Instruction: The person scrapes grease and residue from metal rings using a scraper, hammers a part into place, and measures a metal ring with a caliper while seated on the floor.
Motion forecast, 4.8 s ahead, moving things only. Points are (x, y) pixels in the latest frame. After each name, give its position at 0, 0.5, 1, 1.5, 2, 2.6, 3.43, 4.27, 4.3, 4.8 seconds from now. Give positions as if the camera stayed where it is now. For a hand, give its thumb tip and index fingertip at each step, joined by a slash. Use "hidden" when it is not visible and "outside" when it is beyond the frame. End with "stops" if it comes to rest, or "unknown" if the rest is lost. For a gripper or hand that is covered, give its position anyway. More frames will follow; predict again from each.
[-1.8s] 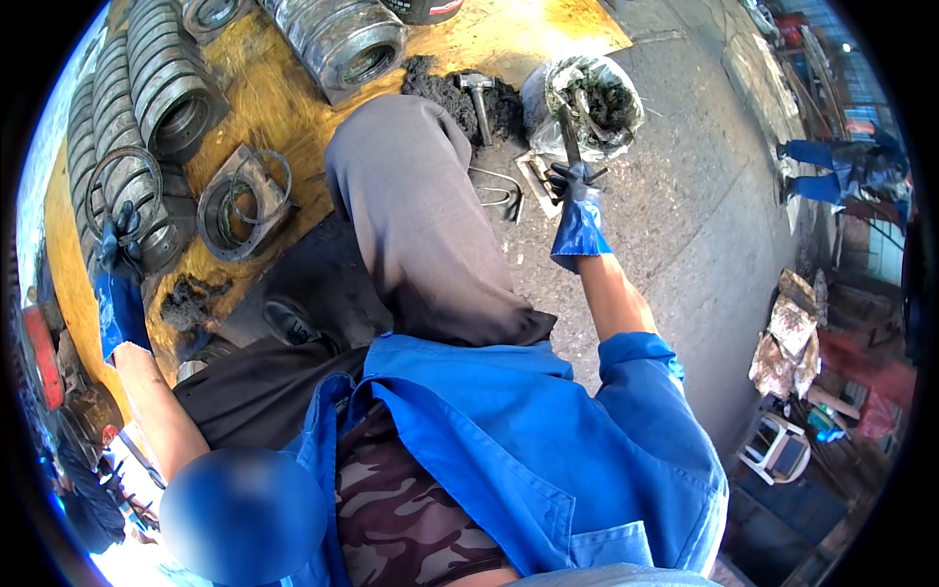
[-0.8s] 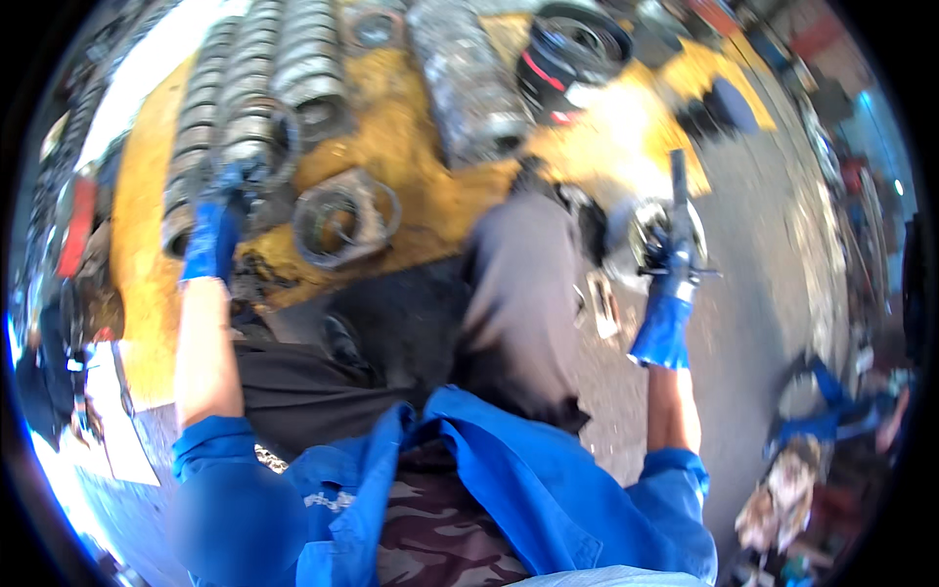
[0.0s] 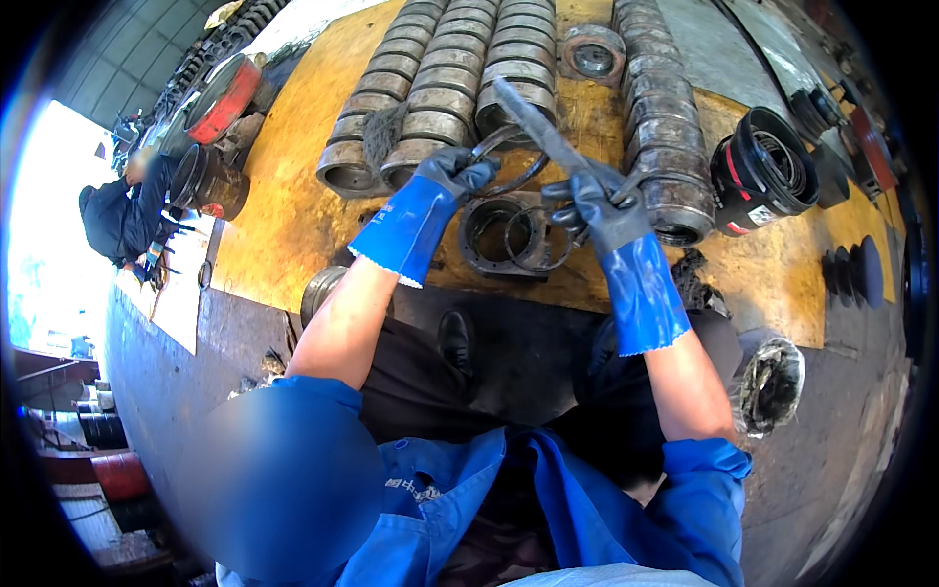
greasy metal ring: (509, 158) (488, 143) (492, 165) (479, 110) (451, 74) (490, 121) (481, 171) (487, 149) stops
flat metal scraper with T-handle: (553, 142) (583, 158) (560, 171) (583, 166) (533, 170) (582, 152) (528, 192) (562, 162) (563, 163) (550, 170)
left hand: (491, 174)/(493, 168) (468, 145)/(475, 151) (473, 158)/(476, 166) (452, 124)/(464, 124) (437, 111)/(446, 100) (467, 140)/(478, 143) (458, 174)/(457, 177) (468, 155)/(475, 158) (470, 156)/(478, 159) (461, 154)/(469, 158)
right hand: (576, 173)/(563, 166) (610, 198)/(609, 161) (612, 218)/(595, 183) (610, 191)/(599, 186) (572, 201)/(547, 200) (599, 184)/(590, 164) (579, 229)/(554, 206) (589, 192)/(580, 175) (587, 194)/(578, 176) (583, 204)/(570, 189)

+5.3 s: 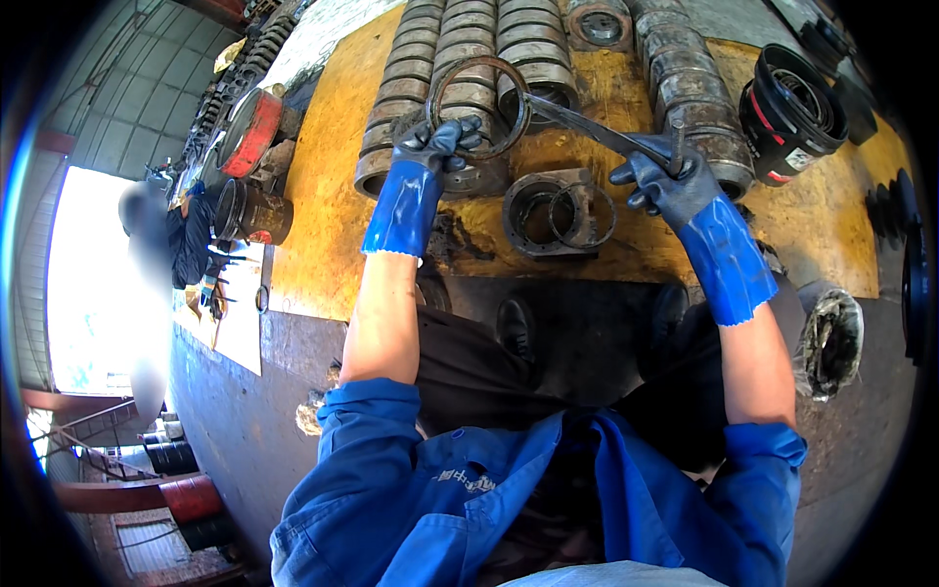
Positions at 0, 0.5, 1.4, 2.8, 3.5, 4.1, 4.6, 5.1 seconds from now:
greasy metal ring: (478, 107) (475, 97) (433, 71) (504, 121) (482, 104) (507, 120) (489, 101) (535, 103)
flat metal scraper with T-handle: (599, 132) (562, 165) (576, 113) (563, 128) (597, 105) (607, 105) (589, 102) (584, 103)
left hand: (458, 124)/(463, 123) (453, 120)/(461, 117) (431, 112)/(445, 102) (464, 147)/(477, 143) (453, 133)/(465, 126) (474, 140)/(486, 130) (465, 122)/(475, 121) (509, 144)/(517, 134)
right hand: (634, 157)/(623, 146) (596, 188)/(585, 178) (638, 137)/(620, 132) (633, 140)/(611, 148) (665, 125)/(642, 129) (660, 125)/(641, 126) (665, 128)/(639, 134) (624, 128)/(601, 124)

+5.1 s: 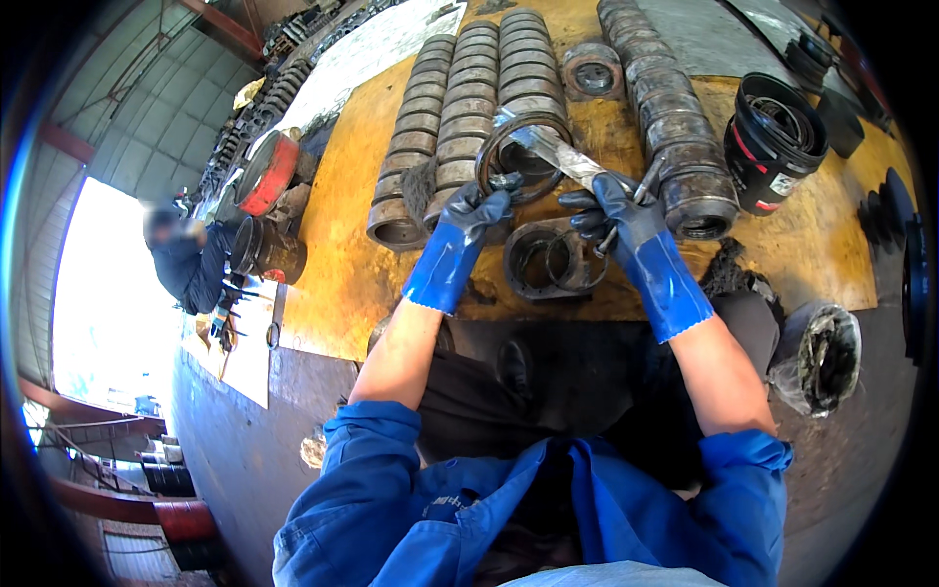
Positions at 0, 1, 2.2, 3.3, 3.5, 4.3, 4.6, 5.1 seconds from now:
greasy metal ring: (524, 158) (520, 180) (482, 210) (463, 172) (455, 157) (424, 137) (422, 140) (446, 143)
flat metal scraper with T-handle: (563, 157) (543, 187) (534, 203) (558, 190) (551, 197) (529, 196) (539, 188) (559, 162)
left hand: (502, 196)/(509, 187) (498, 171)/(479, 181) (470, 215)/(460, 211) (452, 187)/(456, 185) (445, 180)/(452, 175) (437, 158)/(452, 147) (426, 161)/(450, 150) (452, 164)/(474, 160)
right hand: (598, 177)/(580, 175) (573, 214)/(560, 180) (589, 235)/(568, 210) (582, 213)/(577, 207) (576, 213)/(566, 212) (575, 210)/(559, 214) (584, 200)/(565, 204) (607, 188)/(585, 188)

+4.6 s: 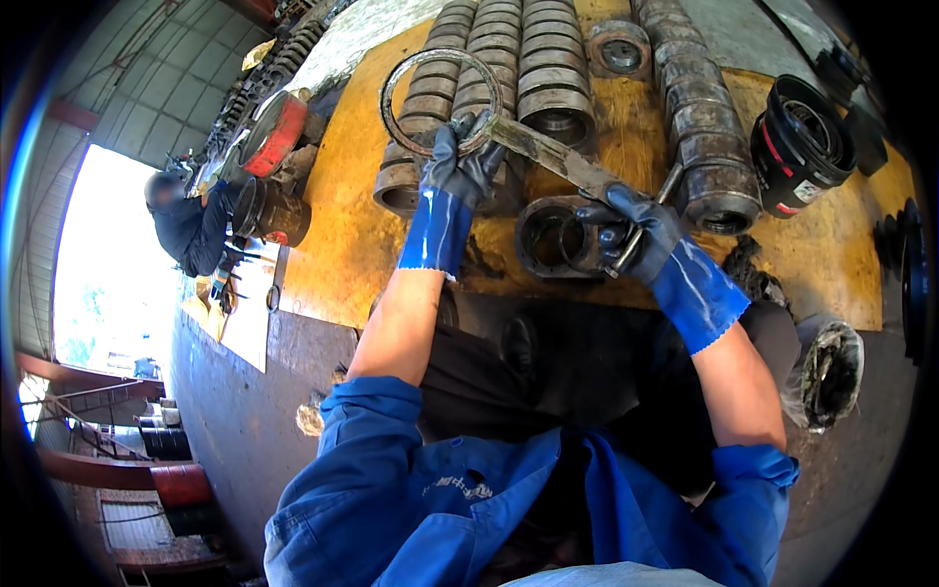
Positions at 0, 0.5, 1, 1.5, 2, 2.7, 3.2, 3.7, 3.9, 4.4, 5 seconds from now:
greasy metal ring: (440, 103) (465, 107) (520, 141) (522, 134) (539, 160) (519, 144) (528, 173) (536, 186) (539, 192) (531, 174) (550, 197)
flat metal scraper with T-handle: (566, 163) (589, 138) (602, 139) (608, 125) (605, 138) (607, 140) (594, 170) (594, 201) (592, 209) (621, 150) (583, 182)
left hand: (443, 124)/(470, 115) (471, 130)/(495, 127) (495, 163)/(506, 159) (498, 168)/(507, 165) (520, 182)/(517, 185) (509, 166)/(519, 170) (513, 189)/(510, 194) (507, 204)/(499, 204) (511, 208)/(502, 202) (502, 190)/(487, 190) (523, 207)/(507, 192)
right hand: (614, 182)/(592, 183) (640, 172)/(615, 168) (659, 170)/(637, 169) (669, 161)/(647, 161) (647, 165)/(631, 163) (668, 163)/(652, 166) (655, 180)/(636, 187) (644, 199)/(638, 207) (637, 209)/(630, 218) (674, 168)/(658, 174) (637, 188)/(622, 191)

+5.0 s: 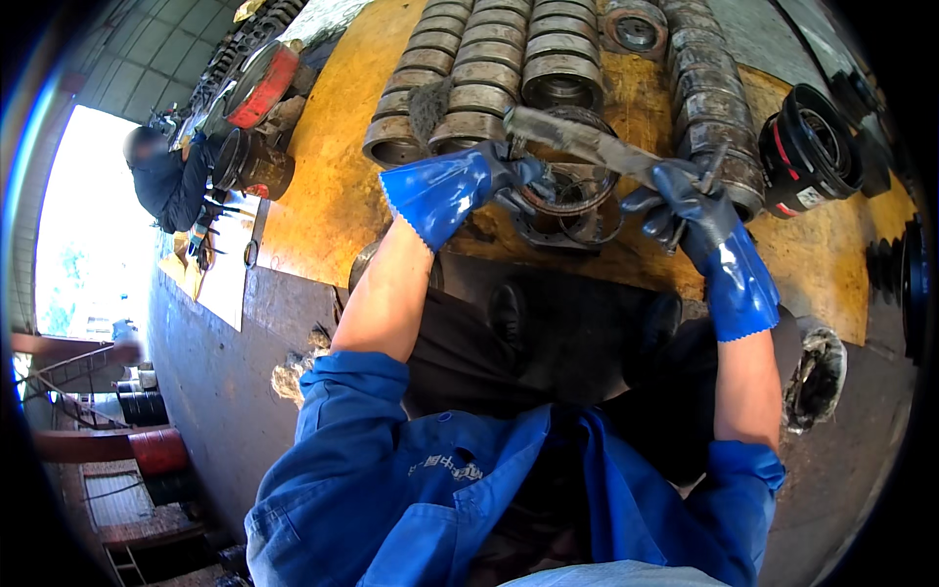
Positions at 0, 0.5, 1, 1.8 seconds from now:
greasy metal ring: (562, 161) (531, 87) (545, 88) (551, 83)
flat metal scraper with T-handle: (605, 150) (640, 105) (612, 121) (603, 119)
left hand: (534, 168)/(515, 151) (516, 115)/(535, 116) (535, 118)/(545, 118) (545, 128)/(557, 122)
right hand: (663, 164)/(643, 164) (708, 150)/(687, 147) (669, 155)/(647, 152) (659, 156)/(638, 149)

